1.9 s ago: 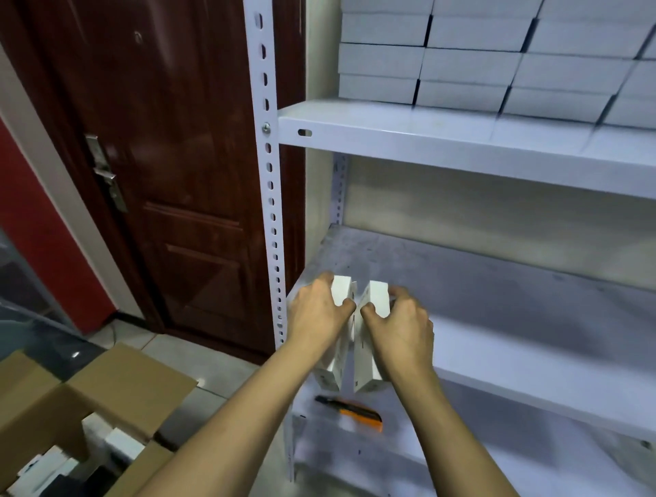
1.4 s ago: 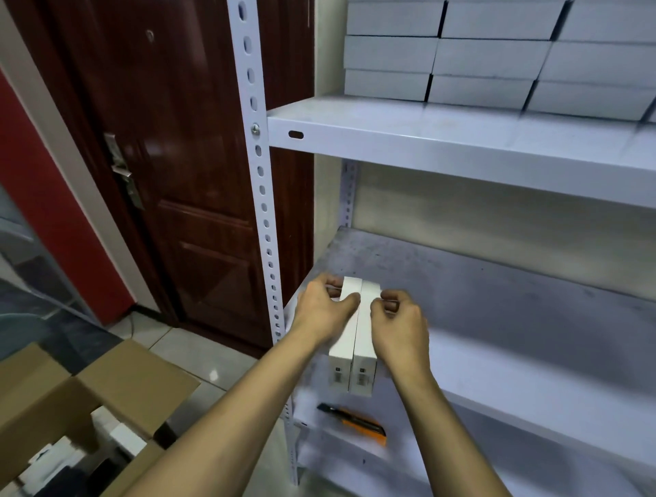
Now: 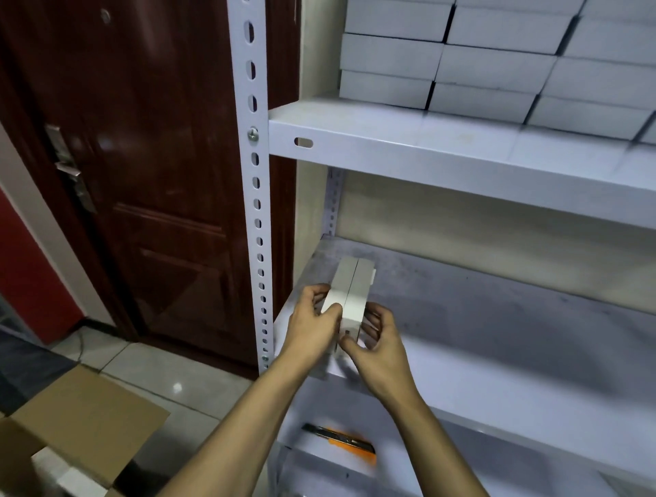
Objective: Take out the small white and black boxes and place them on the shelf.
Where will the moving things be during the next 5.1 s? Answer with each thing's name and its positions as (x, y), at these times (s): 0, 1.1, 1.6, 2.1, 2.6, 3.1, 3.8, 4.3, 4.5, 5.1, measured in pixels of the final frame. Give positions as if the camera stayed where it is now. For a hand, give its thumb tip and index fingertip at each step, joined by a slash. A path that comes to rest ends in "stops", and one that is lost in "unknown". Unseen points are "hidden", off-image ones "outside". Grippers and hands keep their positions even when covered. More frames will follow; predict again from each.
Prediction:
small white box: (338, 292) (329, 247) (330, 236) (333, 235) (328, 238) (328, 238) (328, 238) (328, 238) hidden hidden
small white box: (357, 297) (346, 250) (345, 238) (346, 236) (343, 240) (343, 240) (343, 240) (343, 240) hidden hidden
left hand: (335, 308)/(332, 286) (325, 263)/(316, 251) (334, 262)/(323, 249) (338, 263)/(327, 246) (341, 290)/(331, 265) (334, 325)/(329, 299) (241, 430)/(238, 388) outside outside outside
right hand: (339, 335)/(361, 305) (346, 257)/(347, 256) (344, 251)/(343, 247) (347, 245)/(347, 245) (353, 270)/(351, 261) (348, 308)/(344, 290) (274, 394)/(264, 371) outside/(80, 493) outside outside

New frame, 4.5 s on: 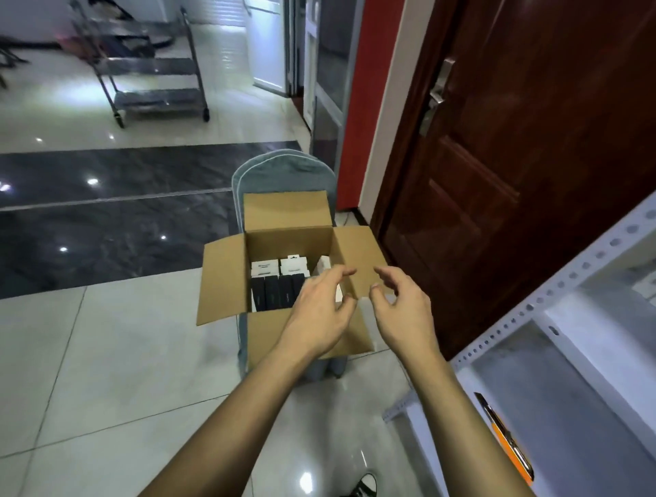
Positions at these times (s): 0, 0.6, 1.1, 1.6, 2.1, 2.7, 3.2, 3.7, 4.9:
left hand: (349, 294)/(355, 267) (294, 269)/(297, 247) (295, 256)/(292, 240) (293, 263)/(292, 249) (292, 269)/(292, 259) (293, 267)/(293, 260) (290, 264)/(290, 264) (293, 273)/(293, 272) (296, 257)/(295, 254)
right hand: (376, 283)/(376, 262) (329, 257)/(328, 243) (324, 240)/(323, 231) (324, 258)/(322, 251) (324, 275)/(325, 269) (315, 288)/(328, 275) (319, 289)/(334, 277) (323, 295)/(330, 283) (322, 292)/(330, 284)

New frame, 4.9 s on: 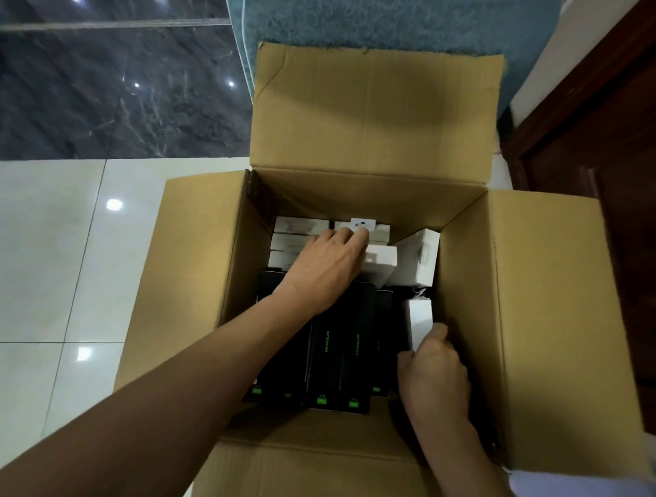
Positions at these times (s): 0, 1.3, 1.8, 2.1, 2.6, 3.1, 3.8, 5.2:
small white box: (369, 261) (323, 367) (324, 354) (325, 360) (344, 360) hidden hidden hidden
small white box: (419, 330) (364, 328) (355, 343) (355, 345) (378, 337) (498, 423) hidden hidden
left hand: (365, 253)/(364, 239) (330, 261)/(307, 270) (314, 331)/(303, 307) (321, 365)/(309, 318) (337, 377)/(324, 309) outside/(366, 320) unknown
right hand: (407, 350)/(432, 330) (351, 347)/(381, 312) (342, 346)/(365, 312) (343, 352)/(362, 312) (404, 352)/(396, 323) unknown

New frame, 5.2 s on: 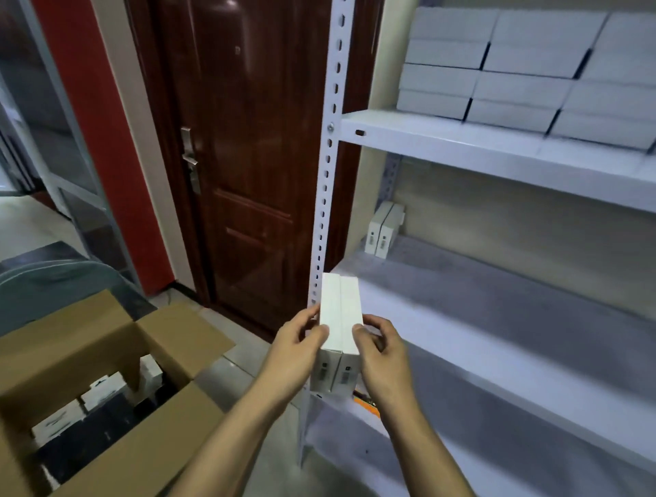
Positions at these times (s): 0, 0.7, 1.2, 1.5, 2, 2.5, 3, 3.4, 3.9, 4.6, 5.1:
small white box: (329, 330) (404, 325) (401, 299) (397, 285) (396, 267) (398, 249) (397, 235) stops
small white box: (350, 333) (422, 330) (416, 305) (412, 291) (410, 272) (411, 253) (410, 238) stops
left hand: (324, 328)/(335, 305) (406, 319)/(407, 310) (398, 290)/(400, 283) (390, 280)/(397, 271) (396, 272)/(388, 259) (393, 254)/(394, 246) (394, 248)/(387, 235) (397, 250)/(393, 241) (399, 254)/(396, 246) (367, 276)/(368, 267) (315, 300)/(319, 286)
right hand: (359, 326)/(357, 316) (437, 323)/(435, 312) (424, 302)/(423, 288) (416, 293)/(420, 281) (413, 272)/(418, 267) (415, 257)/(416, 251) (406, 243)/(407, 239) (407, 245)/(411, 243) (405, 251)/(408, 244) (378, 273)/(373, 262) (340, 292)/(332, 283)

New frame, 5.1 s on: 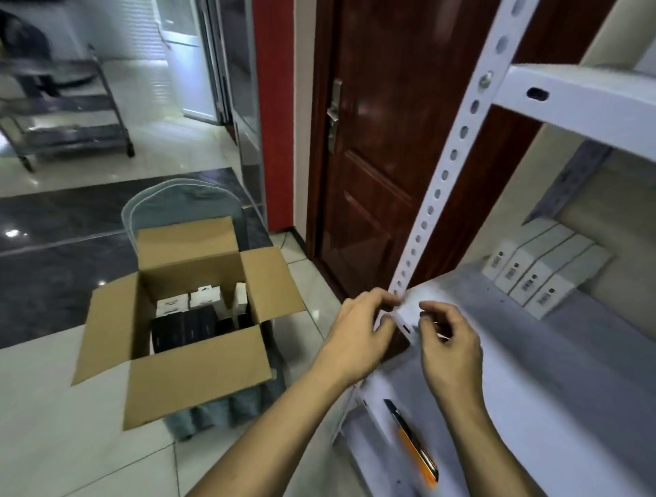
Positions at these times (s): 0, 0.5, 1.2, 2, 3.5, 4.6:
left hand: (387, 316)/(400, 301) (227, 328)/(240, 308) (65, 357)/(78, 335) (119, 292)/(126, 281) (171, 291)/(177, 284) (192, 295)/(192, 288)
right hand: (426, 319)/(420, 304) (266, 321)/(259, 309) (115, 338)/(101, 330) (154, 279)/(146, 274) (203, 284)/(199, 282) (216, 302)/(212, 294)

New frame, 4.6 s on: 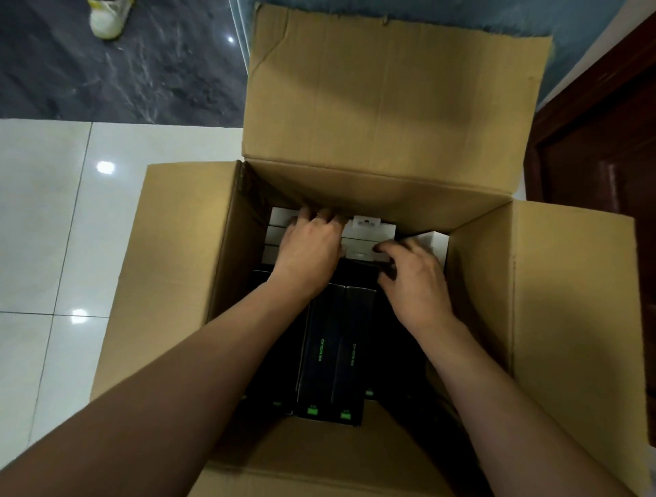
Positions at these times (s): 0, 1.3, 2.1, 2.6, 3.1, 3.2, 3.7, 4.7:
small white box: (366, 230) (367, 242) (372, 223) (362, 229) (344, 306) (337, 326) hidden hidden
small white box: (364, 250) (370, 273) (415, 272) (458, 282) (524, 343) (544, 385) hidden hidden
left hand: (336, 239)/(340, 213) (320, 253)/(336, 227) (350, 240)/(343, 211) (339, 256)/(321, 211) (338, 305)/(295, 219) (342, 317)/(288, 205) unknown
right hand: (379, 273)/(376, 246) (393, 296)/(391, 263) (438, 300)/(449, 256) (477, 311)/(517, 257) (567, 376)/(635, 307) (613, 417)/outside unknown

